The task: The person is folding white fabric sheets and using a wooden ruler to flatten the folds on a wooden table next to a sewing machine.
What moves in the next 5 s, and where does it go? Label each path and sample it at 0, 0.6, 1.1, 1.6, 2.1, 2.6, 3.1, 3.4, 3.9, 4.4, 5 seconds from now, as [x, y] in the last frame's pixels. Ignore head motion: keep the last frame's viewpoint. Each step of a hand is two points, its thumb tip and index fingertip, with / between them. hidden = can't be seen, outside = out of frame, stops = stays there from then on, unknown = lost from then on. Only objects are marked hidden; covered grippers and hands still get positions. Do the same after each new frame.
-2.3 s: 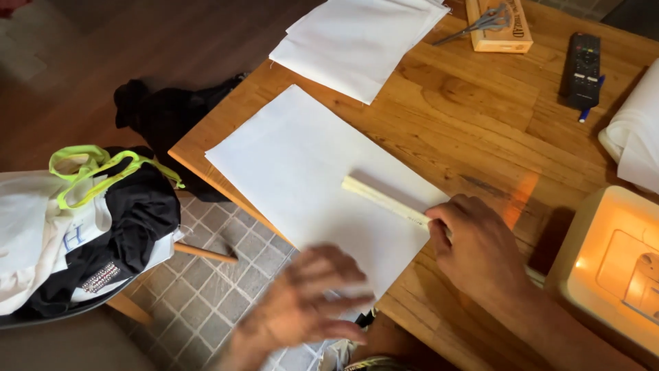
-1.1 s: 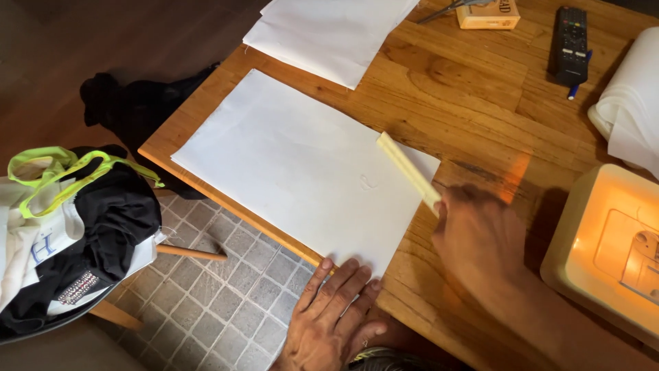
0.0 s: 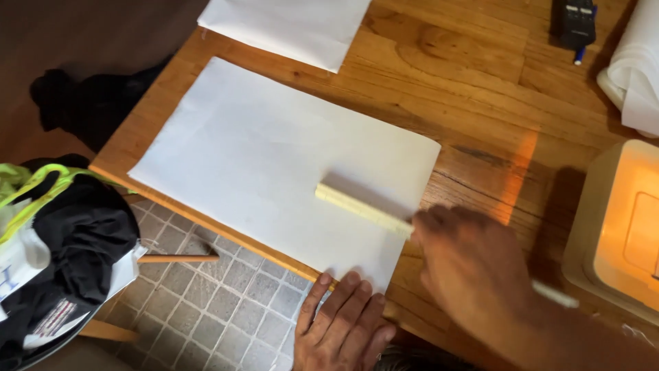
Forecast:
cream triangular ruler: [391, 223] [454, 128] [366, 271] [401, 189] [434, 127] [366, 268] [411, 156] [461, 93] [529, 127] stops
folded white fabric sheet: [293, 170] [293, 170] [293, 170] [293, 170] [293, 170] [293, 170] [293, 170] [293, 170] [311, 208] [359, 290] [381, 294]
left hand: [394, 331]/[385, 299] [396, 334]/[387, 303] [391, 335]/[383, 300] [402, 331]/[384, 296] [405, 343]/[385, 303] [401, 331]/[382, 299] [411, 335]/[384, 299] [406, 332]/[388, 303] [408, 364]/[413, 357] outside [297, 298]/[292, 275]
right hand: [436, 268]/[424, 238] [500, 139]/[485, 152] [395, 293]/[410, 306] [444, 220]/[438, 210] [491, 158]/[472, 159] [410, 305]/[407, 303] [444, 175]/[445, 178] [499, 114]/[489, 113] [446, 247]/[456, 228] [507, 308]/[524, 251] [489, 369]/[513, 322]

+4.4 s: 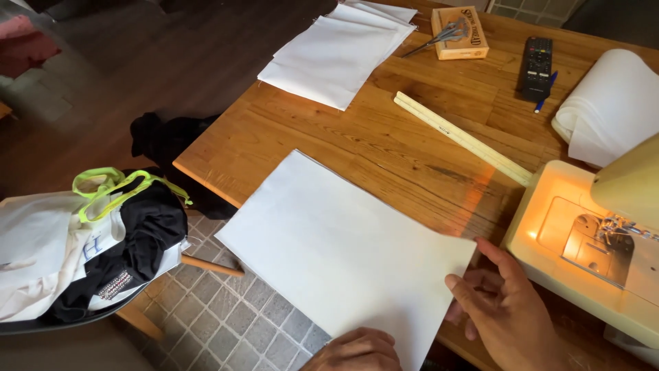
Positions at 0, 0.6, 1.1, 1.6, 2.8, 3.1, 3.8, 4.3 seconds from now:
folded white fabric sheet: [340, 258] [368, 287] [336, 252] [396, 174] [409, 202] [407, 196] [403, 215] [388, 235]
left hand: outside [293, 256]/[293, 246] [319, 216]/[340, 212] [471, 211]/[482, 213] [418, 304]/[417, 254] [358, 289]/[366, 266] [313, 284]/[342, 277] [379, 260]/[394, 214]
right hand: [451, 280]/[474, 243] [458, 365]/[485, 327] outside/[493, 340] [473, 342]/[462, 308] [462, 333]/[464, 311] [464, 337]/[464, 308] [437, 356]/[447, 314] [447, 359]/[439, 338]

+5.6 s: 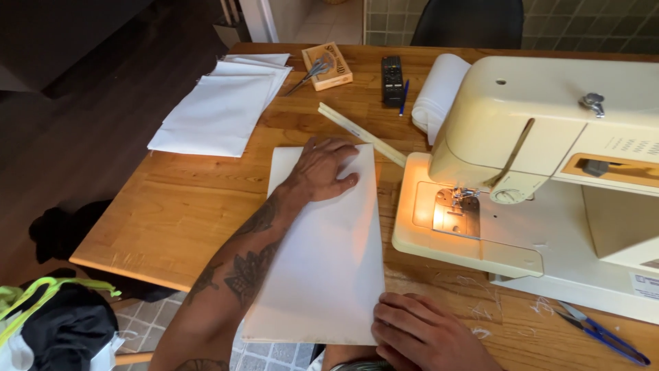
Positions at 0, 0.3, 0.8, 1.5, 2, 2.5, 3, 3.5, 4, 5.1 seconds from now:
folded white fabric sheet: [321, 245] [329, 242] [323, 240] [325, 236] [323, 221] [323, 216] stops
left hand: [355, 177]/[356, 153] [359, 170]/[378, 148] [325, 175]/[320, 147] [286, 352]/[281, 326] [271, 315]/[272, 301] [267, 317]/[266, 297] [265, 284]/[262, 287] [270, 278]/[262, 287] [273, 286]/[267, 286] [269, 288]/[281, 271]
right hand: [372, 344]/[374, 328] [377, 343]/[376, 324] [375, 341]/[375, 325] [379, 344]/[379, 325] [379, 319]/[375, 304] [380, 304]/[382, 306] [383, 298]/[397, 301] [388, 293]/[398, 293] [374, 290]/[381, 292] [384, 308]/[370, 288]

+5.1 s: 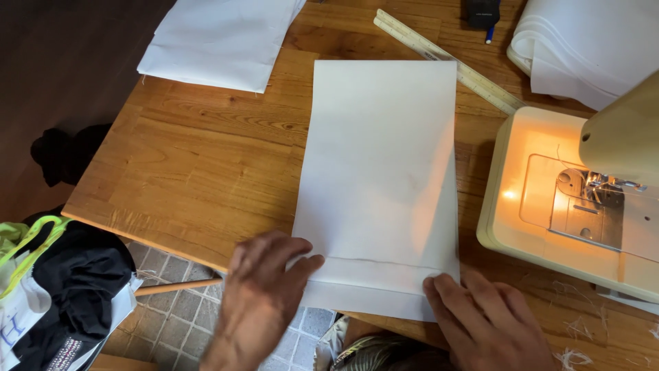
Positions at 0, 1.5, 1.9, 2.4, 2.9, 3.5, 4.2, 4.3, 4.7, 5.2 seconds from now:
cream triangular ruler: [453, 62] [453, 62] [453, 62] [453, 62] [453, 62] [453, 62] [453, 62] [453, 62] [453, 62] [426, 45]
left hand: [302, 271]/[320, 256] [379, 318]/[375, 276] [373, 312]/[379, 275] [366, 309]/[376, 275] [360, 303]/[370, 273] [359, 307]/[361, 278] [300, 305]/[304, 273] [306, 298]/[299, 277] [344, 318]/[315, 271] [329, 302]/[319, 274]
right hand: [452, 314]/[433, 286] [393, 331]/[400, 285] [398, 334]/[407, 287] [398, 331]/[408, 287] [395, 331]/[408, 287] [385, 338]/[399, 284] [412, 346]/[441, 287] [414, 349]/[444, 292] [408, 346]/[444, 291] [422, 104]/[419, 85]

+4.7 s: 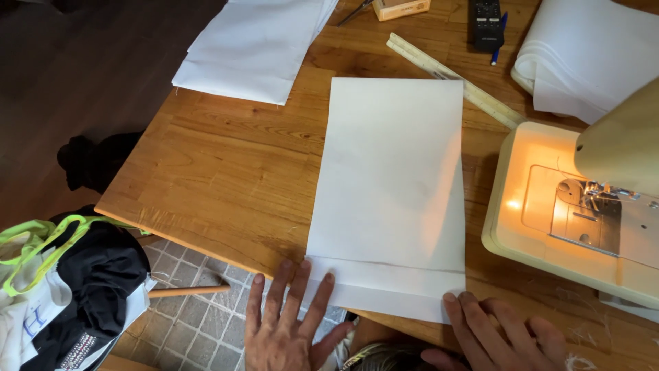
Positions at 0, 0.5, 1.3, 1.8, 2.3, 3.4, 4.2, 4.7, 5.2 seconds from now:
cream triangular ruler: [459, 79] [438, 67] [410, 9] [331, 256] [391, 261] [320, 266] [467, 253] [407, 248] [406, 258]
left hand: [356, 321]/[330, 273] [343, 304]/[334, 276] [334, 306]/[334, 278] [325, 307]/[332, 279] [331, 306]/[332, 276] [329, 310]/[326, 285] [325, 302]/[322, 276] stops
right hand: [418, 349]/[454, 296] [433, 120]/[430, 103] [396, 62]/outside [355, 305]/[359, 277] [408, 311]/[414, 284] [348, 327]/[350, 304] [472, 307]/[482, 303] [452, 297]/[461, 307] [439, 305]/[436, 292]

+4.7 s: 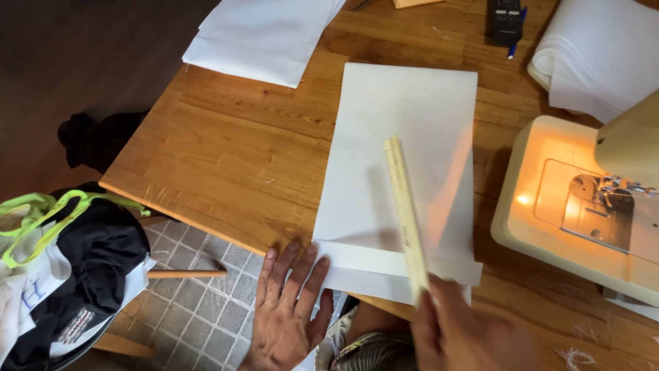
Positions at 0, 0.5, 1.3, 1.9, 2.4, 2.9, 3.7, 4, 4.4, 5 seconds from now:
cream triangular ruler: [411, 237] [410, 246] [415, 242] [374, 238] [341, 234] [332, 237] [264, 214] [274, 219] [294, 212] [277, 196]
left hand: [330, 288]/[328, 259] [326, 287]/[326, 260] [439, 336]/[426, 311] [382, 323]/[378, 306] [346, 322]/[340, 304] [333, 328]/[328, 303] [245, 261]/[272, 245] [274, 329]/[277, 239] [309, 346]/[315, 265] [310, 271]/[330, 244]
right hand: [453, 287]/[462, 297] [441, 293]/[438, 280] [442, 308]/[435, 278] [441, 302]/[434, 278] [443, 299]/[435, 276] [441, 297]/[435, 276] [432, 307]/[430, 276] [427, 315]/[433, 279] [430, 316]/[437, 284] [432, 312]/[439, 290]

